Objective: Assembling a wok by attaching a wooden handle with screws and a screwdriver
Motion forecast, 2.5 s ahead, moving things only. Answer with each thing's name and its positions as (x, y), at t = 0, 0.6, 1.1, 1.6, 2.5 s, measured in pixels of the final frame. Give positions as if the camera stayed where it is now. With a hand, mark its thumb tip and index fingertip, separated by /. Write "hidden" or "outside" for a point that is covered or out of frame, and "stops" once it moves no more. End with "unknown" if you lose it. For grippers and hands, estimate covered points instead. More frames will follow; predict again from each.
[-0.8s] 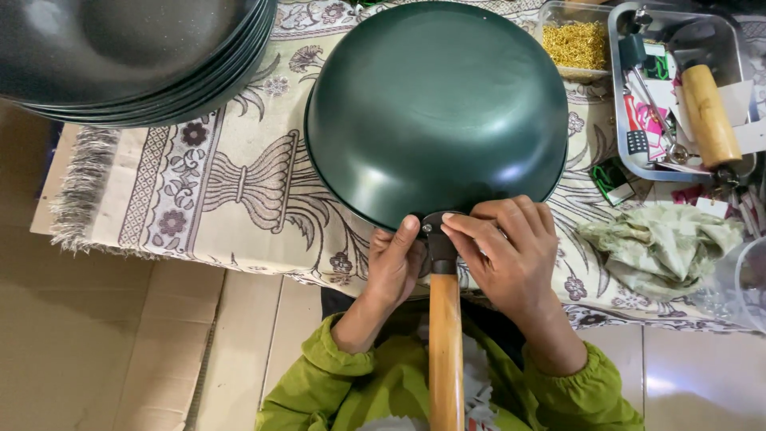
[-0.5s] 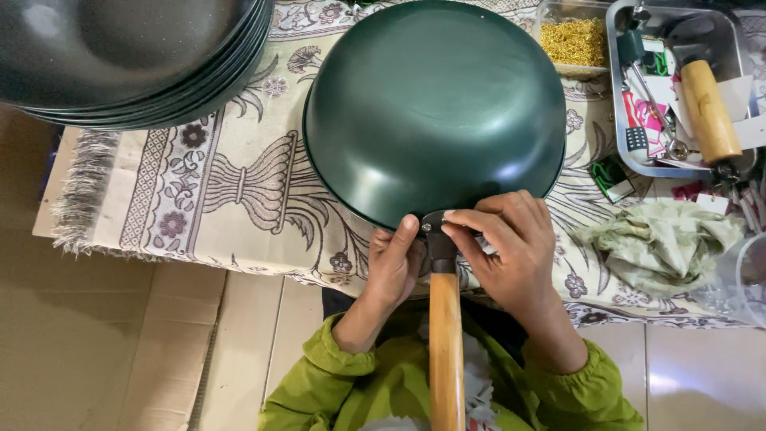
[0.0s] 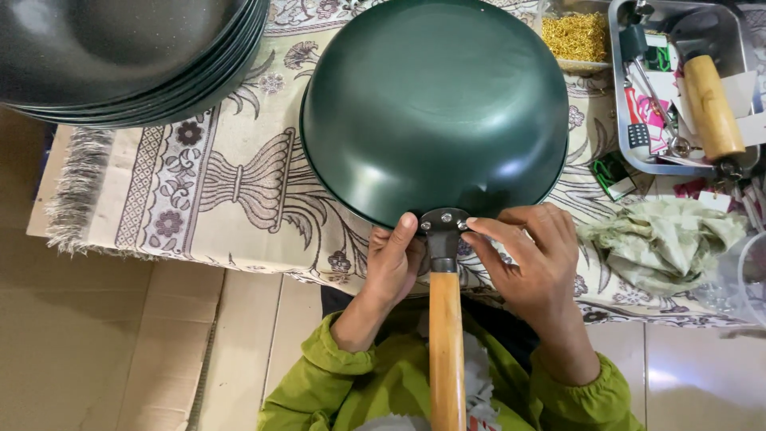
small silver screw: (462, 224) (462, 223) hidden hidden (468, 241)
right hand: (471, 228)/(473, 223) (465, 222)/(468, 226) (453, 223)/(450, 219) (446, 224)/(444, 217) (502, 229)/(494, 213)

